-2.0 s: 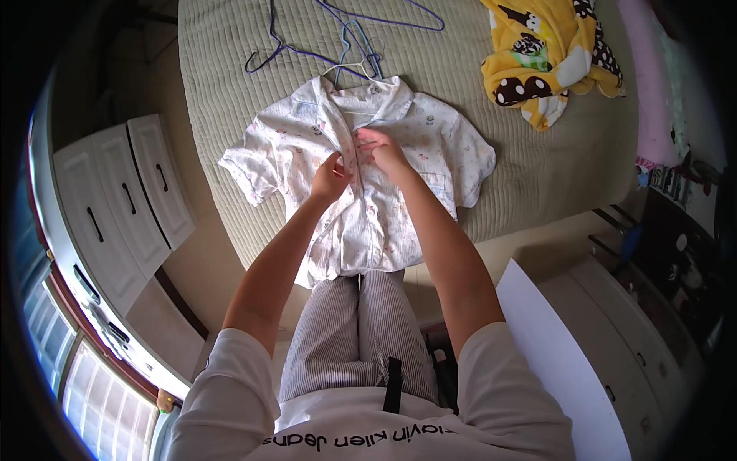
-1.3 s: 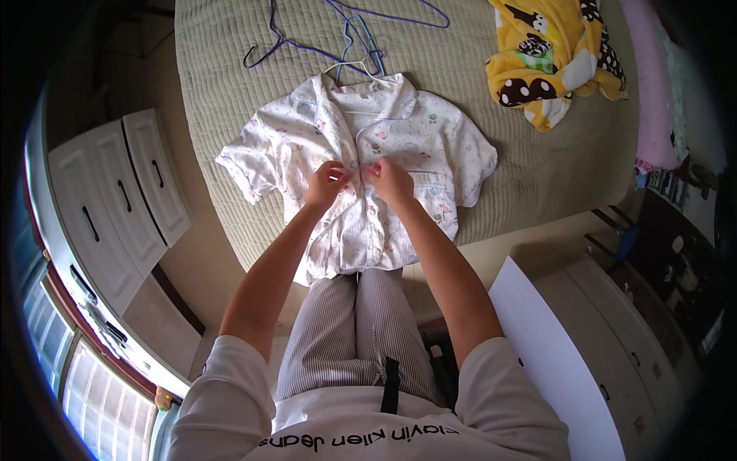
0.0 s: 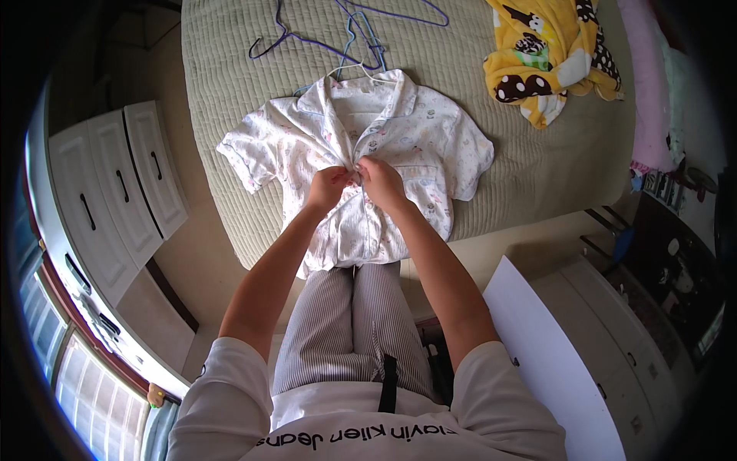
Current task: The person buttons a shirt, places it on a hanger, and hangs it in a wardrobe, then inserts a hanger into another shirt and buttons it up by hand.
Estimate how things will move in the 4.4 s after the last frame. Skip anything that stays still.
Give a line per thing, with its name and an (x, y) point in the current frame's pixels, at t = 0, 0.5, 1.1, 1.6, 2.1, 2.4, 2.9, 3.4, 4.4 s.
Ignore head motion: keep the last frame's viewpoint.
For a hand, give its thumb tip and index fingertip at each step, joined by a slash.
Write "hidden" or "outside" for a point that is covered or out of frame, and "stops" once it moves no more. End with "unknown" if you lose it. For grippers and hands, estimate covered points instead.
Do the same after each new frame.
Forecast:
left hand: (350, 174)/(353, 177) (351, 180)/(355, 176) (354, 178)/(351, 174) (350, 165)/(355, 169) (349, 210)/(340, 194) (341, 211)/(337, 203) (350, 219)/(339, 207) (346, 210)/(352, 209) (351, 219)/(351, 210)
right hand: (364, 169)/(362, 167) (363, 169)/(364, 168) (359, 171)/(360, 179) (363, 162)/(367, 172) (363, 205)/(375, 203) (365, 197)/(373, 202) (361, 209)/(363, 216) (362, 208)/(364, 213) unknown

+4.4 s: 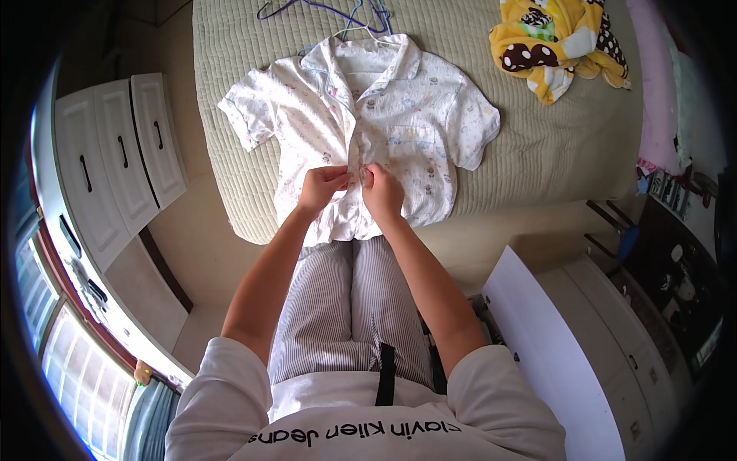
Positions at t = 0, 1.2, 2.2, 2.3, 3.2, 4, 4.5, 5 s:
left hand: (348, 175)/(349, 168) (355, 178)/(352, 171) (351, 169)/(346, 165) (352, 176)/(345, 167) (344, 202)/(342, 208) (352, 214)/(355, 215) (352, 223)/(355, 219) (352, 222)/(347, 220)

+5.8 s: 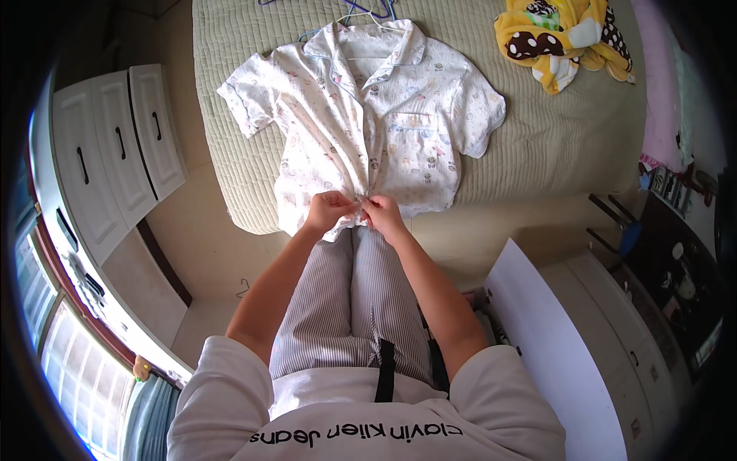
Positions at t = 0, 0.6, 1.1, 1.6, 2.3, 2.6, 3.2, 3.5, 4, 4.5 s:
white patterned short-sleeve shirt: (365, 122) (365, 125) (364, 133) (364, 131) (359, 131) (362, 133) stops
left hand: (355, 206)/(351, 207) (344, 215)/(336, 214) (335, 235)/(327, 225) (325, 246)/(325, 235) (326, 233)/(326, 233) (330, 239)/(332, 236) (328, 246)/(330, 244) (327, 247)/(330, 244) (324, 245)/(328, 241) (327, 240)/(324, 236)
right hand: (360, 198)/(363, 211) (360, 223)/(362, 224) (367, 227)/(372, 230) (355, 225)/(364, 223) (347, 234)/(348, 239) (345, 236)/(341, 240) (338, 241)/(340, 241) (336, 241)/(339, 242) (335, 240)/(334, 244) (334, 232)/(333, 239)

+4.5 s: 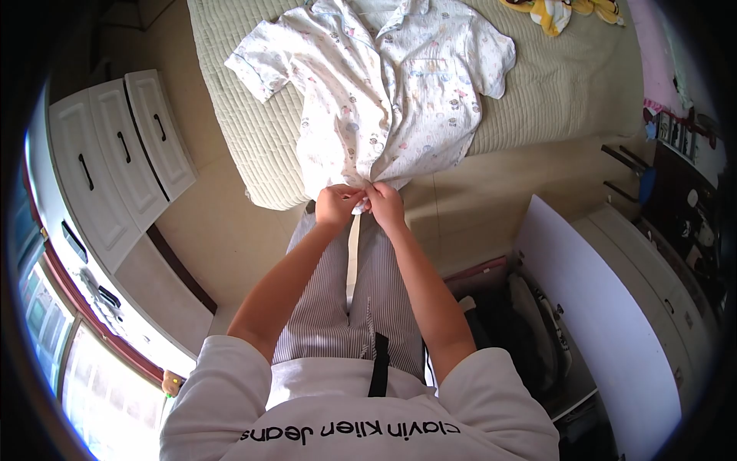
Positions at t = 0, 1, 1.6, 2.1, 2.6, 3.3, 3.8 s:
white patterned short-sleeve shirt: (385, 84) (380, 74) (377, 39) (376, 43) (373, 47) hidden hidden
white wire hanger: outside outside outside outside (388, 31) (87, 250) hidden
left hand: (360, 195)/(356, 192) (300, 126)/(304, 128) (314, 27)/(309, 22) (319, 39)/(310, 11) (316, 29)/(315, 17) (86, 317)/(68, 307) unknown
right hand: (366, 186)/(366, 196) (388, 137)/(402, 120) (387, 5)/outside outside (401, 16)/(401, 16) unknown

